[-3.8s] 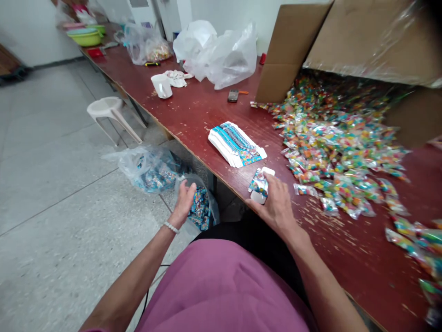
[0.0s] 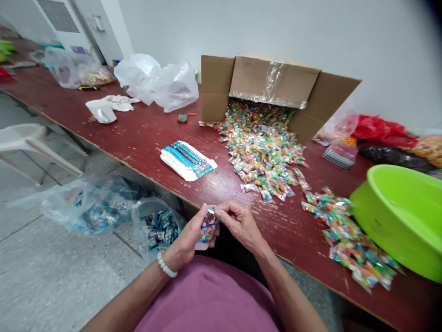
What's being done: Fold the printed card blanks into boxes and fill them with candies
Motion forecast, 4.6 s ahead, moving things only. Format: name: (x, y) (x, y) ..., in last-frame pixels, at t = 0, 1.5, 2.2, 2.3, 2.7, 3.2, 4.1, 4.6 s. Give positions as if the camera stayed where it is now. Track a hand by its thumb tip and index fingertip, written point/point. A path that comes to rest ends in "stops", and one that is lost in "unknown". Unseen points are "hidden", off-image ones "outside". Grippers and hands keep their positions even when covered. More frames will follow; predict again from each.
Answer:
blue printed candy box: (207, 228) (200, 210) (216, 232) (217, 233) (213, 228) (211, 232) (204, 228) (167, 227)
clear packet of colorful candies: hidden (224, 218) (223, 209) (224, 209) hidden hidden hidden hidden
left hand: (209, 205)/(222, 216) (202, 206)/(195, 198) (220, 236)/(221, 220) (222, 237)/(225, 221) (218, 212)/(225, 215) (214, 208)/(226, 218) (208, 208)/(211, 210) (164, 207)/(171, 209)
right hand: (216, 212)/(215, 217) (222, 225)/(220, 211) (227, 205)/(228, 207) (228, 205)/(227, 209) (227, 208)/(222, 207) (220, 214)/(216, 217) (197, 250)/(202, 213) (182, 214)/(187, 184)

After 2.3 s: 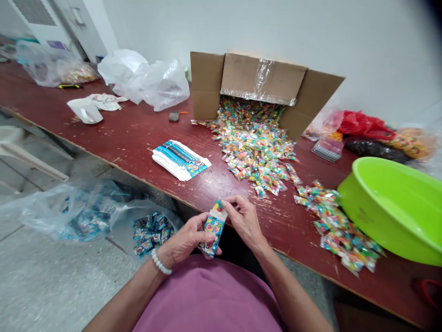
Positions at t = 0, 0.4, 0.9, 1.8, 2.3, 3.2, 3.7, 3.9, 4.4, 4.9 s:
blue printed candy box: (212, 231) (208, 226) (206, 231) (199, 227) (161, 229) hidden hidden hidden hidden hidden
blue printed candy box: hidden hidden hidden hidden hidden (191, 205) (194, 221) (195, 219) (204, 216) (205, 223)
left hand: (217, 235)/(220, 219) (213, 210)/(220, 213) (209, 207)/(221, 216) (202, 207)/(206, 209) (158, 208)/(165, 210) (176, 201)/(185, 198) (207, 228)/(210, 228) (208, 219)/(209, 222) (207, 214)/(194, 196) (206, 212)/(206, 206)
right hand: (222, 203)/(222, 207) (222, 206)/(217, 205) (215, 212)/(211, 215) (193, 250)/(197, 212) (177, 214)/(180, 184) (200, 184)/(201, 186) (198, 208)/(198, 185) (200, 213)/(203, 192) (209, 202)/(217, 190) (209, 204)/(211, 208)

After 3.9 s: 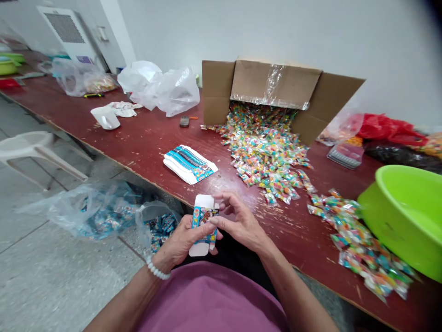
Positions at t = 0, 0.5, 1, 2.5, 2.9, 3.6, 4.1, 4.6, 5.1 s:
blue printed candy box: (204, 226) (213, 223) (214, 231) (216, 231) (199, 253) (221, 235) (220, 237) stops
left hand: (217, 227)/(218, 230) (216, 222)/(203, 202) (215, 219)/(215, 212) (220, 218)/(223, 217) (200, 250)/(202, 236) (226, 242)/(233, 231) (224, 216)/(232, 228) (223, 216)/(231, 223) (220, 211)/(228, 226)
right hand: (210, 220)/(212, 199) (218, 209)/(226, 196) (219, 211)/(220, 215) (237, 206)/(233, 208) (266, 200)/(263, 196) (231, 218)/(227, 222) (233, 222)/(230, 223) (231, 224)/(227, 219) (225, 222)/(225, 225)

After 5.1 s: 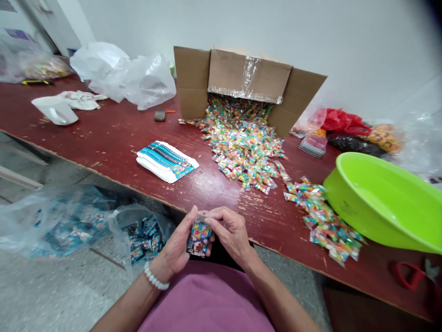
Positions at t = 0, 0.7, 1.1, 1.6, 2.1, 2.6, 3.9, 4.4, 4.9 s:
blue printed candy box: (200, 237) (196, 240) (178, 239) (169, 245) hidden hidden hidden hidden hidden
blue printed candy box: hidden hidden hidden hidden (175, 165) (175, 166) (186, 215) (190, 222) (187, 230)
left hand: (201, 209)/(209, 223) (201, 215)/(209, 221) (180, 222)/(188, 219) (166, 219)/(177, 222) (136, 223)/(136, 221) (158, 191)/(155, 180) (200, 220)/(200, 221) (195, 218)/(191, 203) (191, 213)/(187, 201)
right hand: (205, 220)/(206, 222) (203, 224)/(200, 226) (175, 256)/(177, 224) (168, 266)/(165, 226) (182, 176)/(195, 165) (178, 174)/(192, 165) (192, 207)/(193, 212) (198, 204)/(199, 207) (197, 209)/(197, 209)

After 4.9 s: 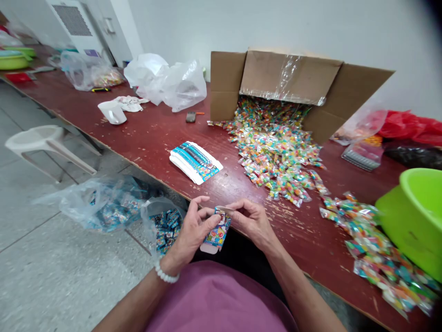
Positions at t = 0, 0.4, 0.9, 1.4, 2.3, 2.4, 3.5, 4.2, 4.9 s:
blue printed candy box: (216, 231) (215, 234) (216, 233) (217, 238) (211, 233) (223, 232) (220, 239) (222, 249) hidden
clear packet of colorful candies: hidden hidden hidden hidden (276, 190) (260, 197) hidden hidden hidden
left hand: (221, 215)/(216, 202) (215, 205)/(227, 207) (214, 203)/(226, 203) (223, 213)/(227, 210) (217, 234)/(219, 228) (228, 232)/(230, 223) (225, 210)/(233, 226) (228, 222)/(243, 227) unknown
right hand: (227, 212)/(226, 212) (223, 215)/(223, 217) (222, 213)/(225, 217) (229, 217)/(222, 217) (278, 182)/(276, 183) (269, 190)/(268, 191) (229, 226)/(229, 227) (230, 234)/(232, 236) (234, 224)/(235, 216)

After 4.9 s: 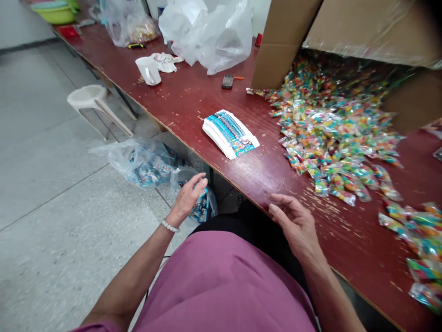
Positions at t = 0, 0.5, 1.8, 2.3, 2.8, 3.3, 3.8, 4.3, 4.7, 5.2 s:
blue printed candy box: hidden (236, 136) (253, 199) (258, 197) (256, 215) (254, 211) (260, 214) (244, 224) (228, 214) (263, 210)
clear packet of colorful candies: hidden hidden hidden hidden hidden hidden (351, 184) (326, 183) (326, 184) (294, 209)
right hand: (270, 205)/(270, 198) (250, 144)/(258, 136) (264, 188)/(256, 190) (270, 186)/(269, 176) (273, 194)/(268, 194) (268, 195)/(266, 196) (276, 205)/(270, 207) (319, 186)/(324, 186) (314, 189)/(315, 187) (286, 212)/(277, 207)

